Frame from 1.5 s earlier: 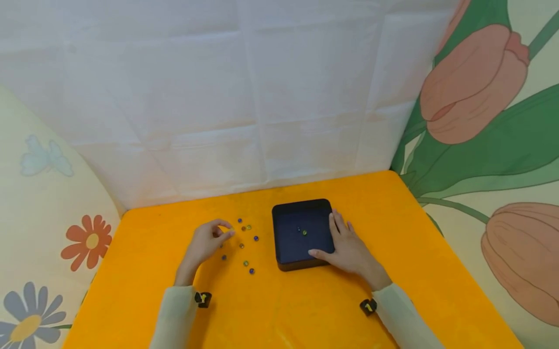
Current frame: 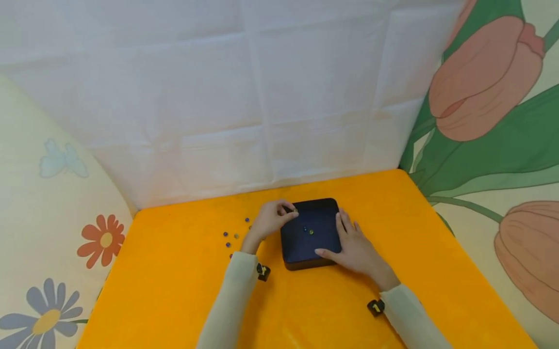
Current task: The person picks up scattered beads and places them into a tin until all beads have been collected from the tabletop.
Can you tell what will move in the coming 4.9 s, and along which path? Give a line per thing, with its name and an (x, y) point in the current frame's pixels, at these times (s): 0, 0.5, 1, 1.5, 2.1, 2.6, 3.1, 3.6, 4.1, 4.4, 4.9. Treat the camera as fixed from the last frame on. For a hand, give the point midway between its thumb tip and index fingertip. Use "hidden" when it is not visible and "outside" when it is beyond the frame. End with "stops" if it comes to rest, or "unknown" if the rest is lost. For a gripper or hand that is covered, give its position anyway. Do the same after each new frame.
yellow-green glass bead: (296, 210) (301, 205) (311, 200) (316, 202) (305, 244) stops
left hand: (287, 213) (298, 207) (307, 205) (310, 205) (309, 204) (309, 207) (298, 218) (260, 229) (232, 250) (226, 255) (223, 260)

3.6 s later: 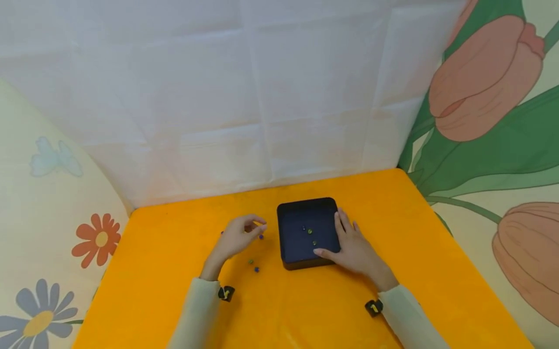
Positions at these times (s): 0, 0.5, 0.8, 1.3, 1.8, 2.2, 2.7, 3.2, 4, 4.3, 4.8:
blue glass bead: (229, 254) (229, 254) (229, 254) (229, 254) (229, 254) (229, 255) (229, 256) (229, 255) (230, 254) (233, 252) (239, 247)
left hand: (258, 227) (229, 247) (223, 252) (220, 257) (220, 258) (220, 258) (220, 259) (221, 259) (221, 257) (223, 254) (230, 249)

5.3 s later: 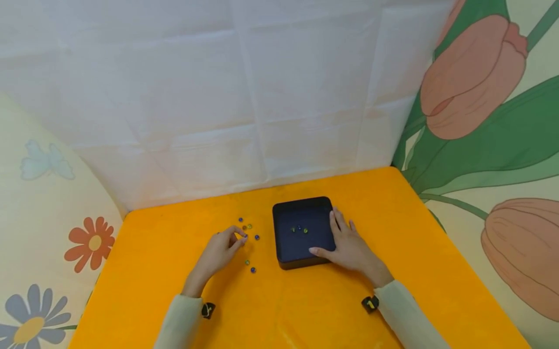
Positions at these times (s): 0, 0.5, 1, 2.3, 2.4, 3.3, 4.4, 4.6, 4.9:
blue glass bead: (245, 236) (260, 228) (273, 221) (309, 205) (312, 205) (320, 201) (311, 202) (307, 213) (298, 236)
left hand: (237, 238) (251, 230) (264, 223) (297, 208) (300, 208) (307, 204) stops

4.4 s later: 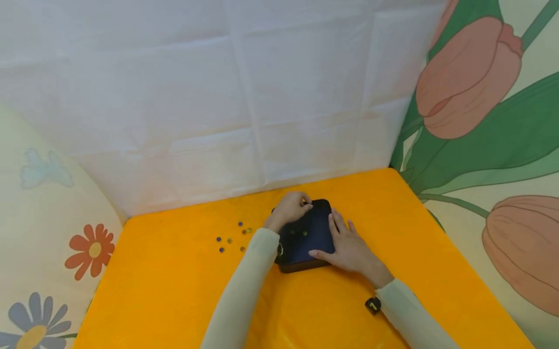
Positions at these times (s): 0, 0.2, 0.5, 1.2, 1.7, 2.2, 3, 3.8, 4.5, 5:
blue glass bead: (311, 204) (306, 215) (297, 234) stops
left hand: (303, 206) (304, 204) (304, 205) (278, 226) (250, 252) (247, 270) (246, 275) (246, 276) (246, 275) (250, 267)

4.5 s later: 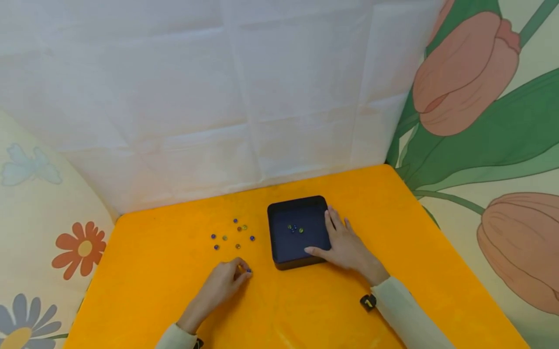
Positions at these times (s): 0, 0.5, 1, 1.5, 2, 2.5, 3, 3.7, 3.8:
blue glass bead: (250, 270) (253, 262) (260, 250) (269, 235) (277, 224) (288, 213) (299, 206) (309, 199) (310, 199)
left hand: (241, 273) (245, 265) (253, 253) (260, 237) (268, 225) (279, 215) (290, 209) (301, 202) (303, 201)

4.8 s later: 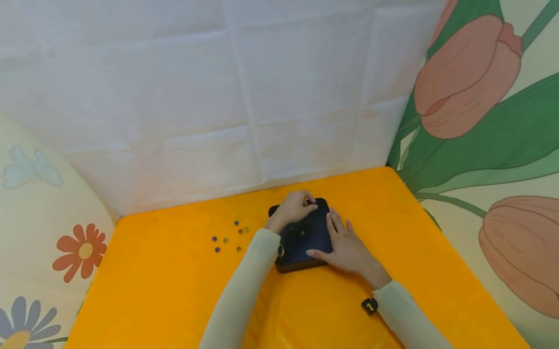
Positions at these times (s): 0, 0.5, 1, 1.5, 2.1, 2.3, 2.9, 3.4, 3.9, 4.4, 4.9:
blue glass bead: (315, 204) (309, 203) hidden hidden (296, 244) stops
left hand: (307, 206) (303, 205) (301, 207) (287, 218) (248, 243) (240, 256) (236, 267) stops

